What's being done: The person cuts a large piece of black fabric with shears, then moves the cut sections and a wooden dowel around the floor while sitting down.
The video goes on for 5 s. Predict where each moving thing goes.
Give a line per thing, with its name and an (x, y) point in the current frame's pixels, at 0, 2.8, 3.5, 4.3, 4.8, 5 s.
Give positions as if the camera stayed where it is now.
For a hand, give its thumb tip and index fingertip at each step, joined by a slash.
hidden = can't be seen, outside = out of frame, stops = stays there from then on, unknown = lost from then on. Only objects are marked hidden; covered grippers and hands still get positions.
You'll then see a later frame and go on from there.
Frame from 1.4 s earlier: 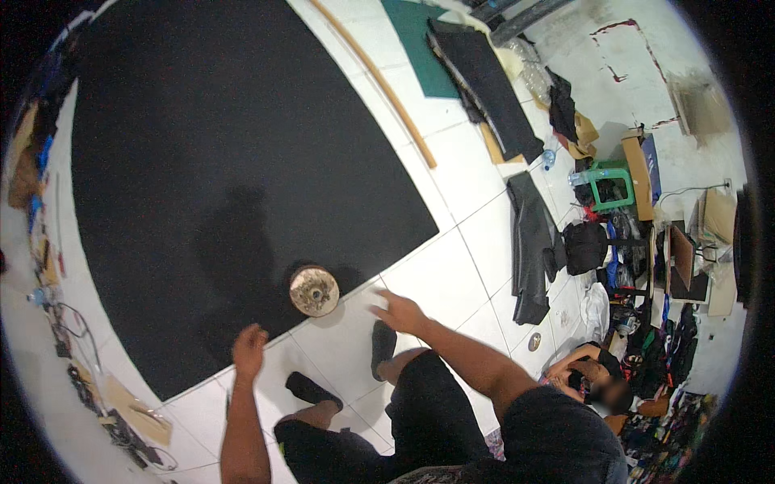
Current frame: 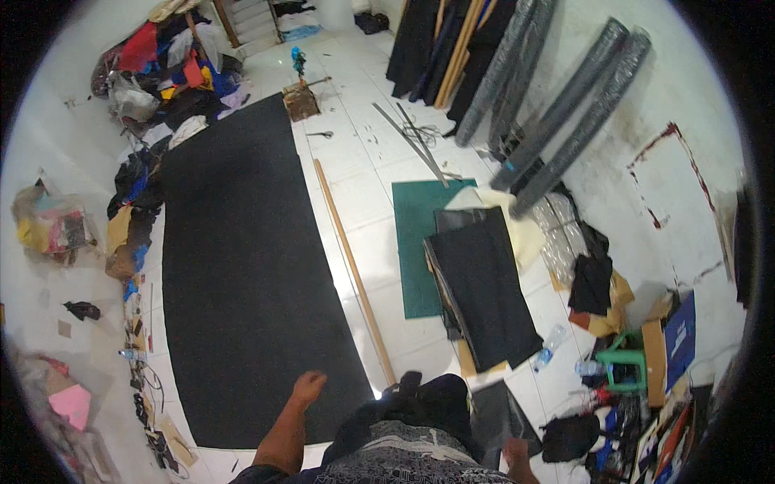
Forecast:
large black fabric sheet: (248, 272) (248, 272) (248, 272) (223, 219) (226, 211) (227, 208)
left hand: (307, 386)/(302, 383) (330, 97)/(327, 105) (310, 207)/(307, 214) (296, 222)/(295, 230) stops
right hand: (491, 438)/(495, 442) (316, 80)/(316, 83) (273, 139)/(276, 139) (268, 135)/(271, 132) (258, 132)/(264, 135) (258, 142)/(263, 144)

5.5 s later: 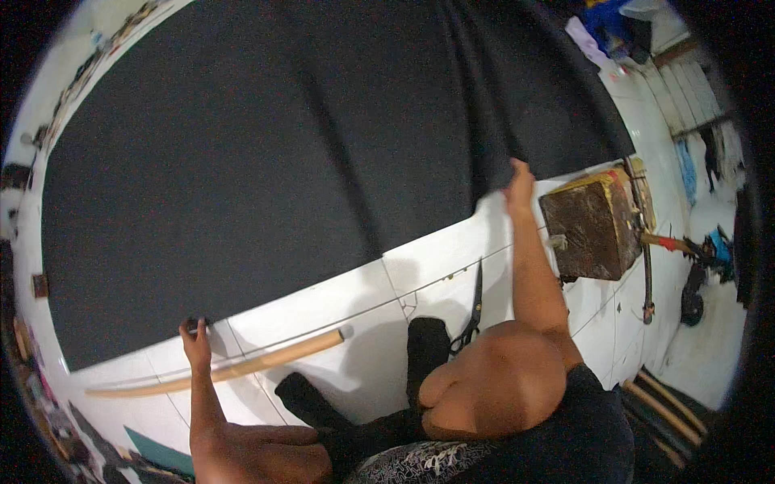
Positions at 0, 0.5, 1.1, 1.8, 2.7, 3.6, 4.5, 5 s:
large black fabric sheet: (303, 127) (288, 154) (285, 156) (200, 149) stops
long wooden dowel: (218, 375) (218, 375) (218, 375) (194, 393) (157, 302) (236, 85) (102, 235) (118, 299)
left hand: (200, 321)/(193, 319) (217, 331)/(202, 309) (216, 334)/(203, 314) (194, 379)/(190, 395) (162, 309)/(145, 316) (168, 308)/(148, 313) (179, 299)/(156, 303) (181, 303)/(158, 305)
right hand: (513, 160)/(504, 157) (480, 199)/(485, 209) (432, 218)/(440, 209) (374, 267)/(364, 240) (252, 280)/(244, 258) (346, 172)/(361, 159) (204, 260)/(190, 233) (171, 256)/(153, 248)

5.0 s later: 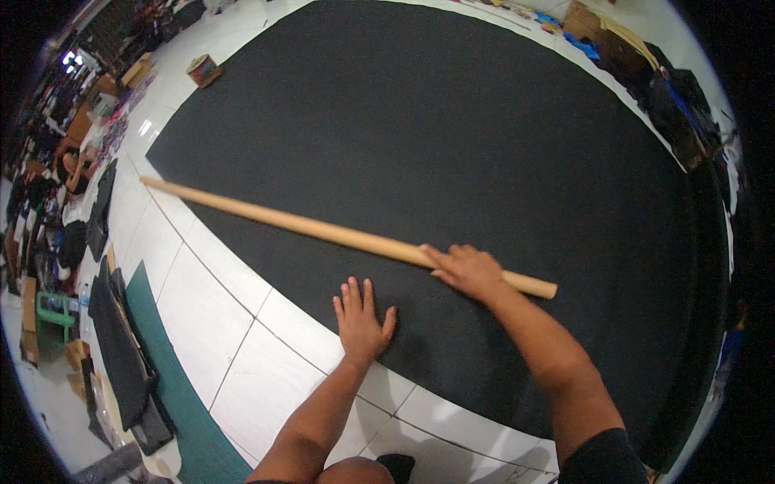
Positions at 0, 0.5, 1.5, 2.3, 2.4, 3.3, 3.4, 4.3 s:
long wooden dowel: (345, 236) (455, 112) (634, 245) (308, 378) (298, 365) (311, 382) stops
left hand: (390, 310)/(365, 281) (389, 311)/(364, 282) (338, 310)/(340, 302) (340, 374)/(307, 361) (323, 366)/(288, 353) (377, 316)/(359, 282) (381, 318)/(370, 278) (512, 430)/(527, 420)
right hand: (437, 275)/(428, 246) (499, 213)/(510, 190) (585, 397)/(606, 383) (445, 435)/(451, 414) (492, 413)/(505, 392) (597, 451)/(606, 433) (594, 446)/(604, 429) (521, 483)/(534, 479)

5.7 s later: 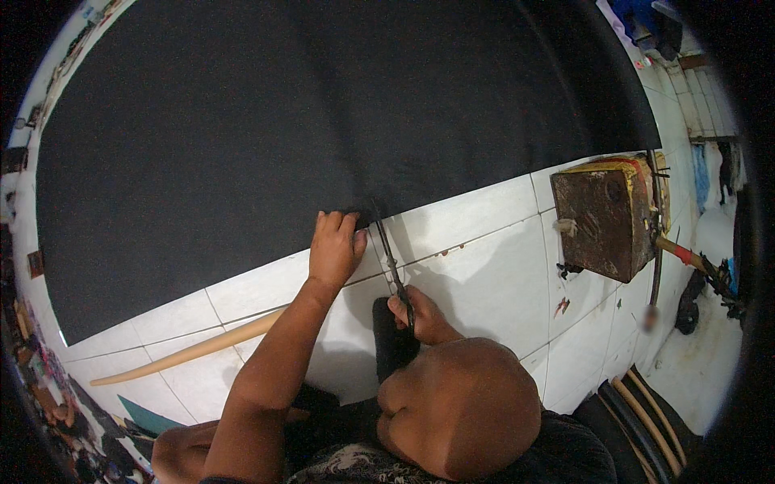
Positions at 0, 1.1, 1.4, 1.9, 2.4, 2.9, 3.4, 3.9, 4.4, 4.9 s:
large black fabric sheet: (309, 103) (305, 99) (304, 95) (300, 84) (297, 70) (292, 69) (296, 78) (299, 81) (293, 84) (306, 115)
black-handled shears: (392, 266) (373, 237) (373, 239) (359, 205) (350, 170) (338, 141) (327, 100) (313, 62) (303, 38) (303, 21)
left hand: (359, 231)/(356, 215) (358, 232)/(356, 230) (356, 246)/(357, 225) (363, 262)/(353, 226) (355, 263)/(354, 226) (356, 267)/(354, 228) (361, 272)/(356, 233) (358, 274)/(357, 238) (360, 277)/(358, 240) (357, 199)/(336, 177)
right hand: (389, 301)/(393, 307) (368, 273)/(382, 281) (370, 270)/(385, 281) (355, 231)/(362, 244) (343, 192)/(357, 212) (331, 162)/(348, 186) (317, 115)/(333, 141) (300, 70)/(319, 92) (289, 43)/(305, 63) (290, 25)/(304, 44)

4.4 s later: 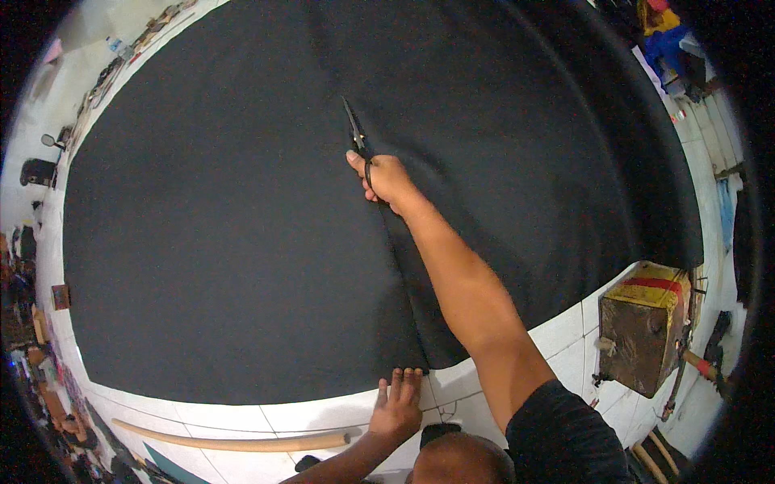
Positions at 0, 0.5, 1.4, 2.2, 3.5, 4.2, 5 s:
large black fabric sheet: (345, 181) (348, 163) stops
black-handled shears: (360, 142) (361, 101) (335, 56) outside outside outside outside
left hand: (415, 405)/(415, 372) (421, 347)/(400, 318) (382, 217)/(348, 188) (391, 230)/(361, 205) unknown
right hand: (346, 155)/(365, 180) (345, 127)/(362, 151) (348, 142)/(361, 158) (322, 51)/(336, 69) (314, 35)/(325, 47) outside/(316, 10) outside

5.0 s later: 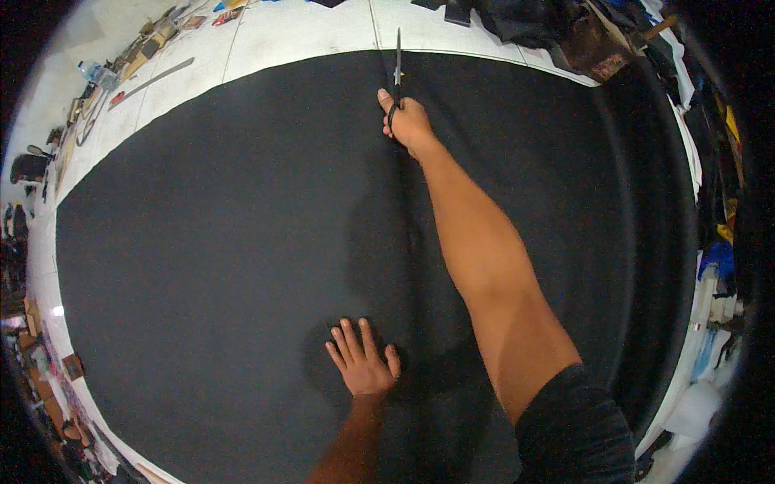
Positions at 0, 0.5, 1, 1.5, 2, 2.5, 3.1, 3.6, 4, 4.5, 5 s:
large black fabric sheet: (369, 278) (369, 278) (369, 278) (369, 278) (369, 278) (369, 278) (524, 452) outside hidden hidden hidden
black-handled shears: (398, 79) (500, 430) (494, 451) outside outside outside outside outside hidden hidden hidden
left hand: (386, 347)/(360, 322) (380, 336)/(354, 312) (316, 349)/(294, 321) outside outside outside outside outside unknown
right hand: (376, 99)/(388, 122) (475, 442)/(504, 430) (462, 429)/(495, 423) outside outside outside outside unknown

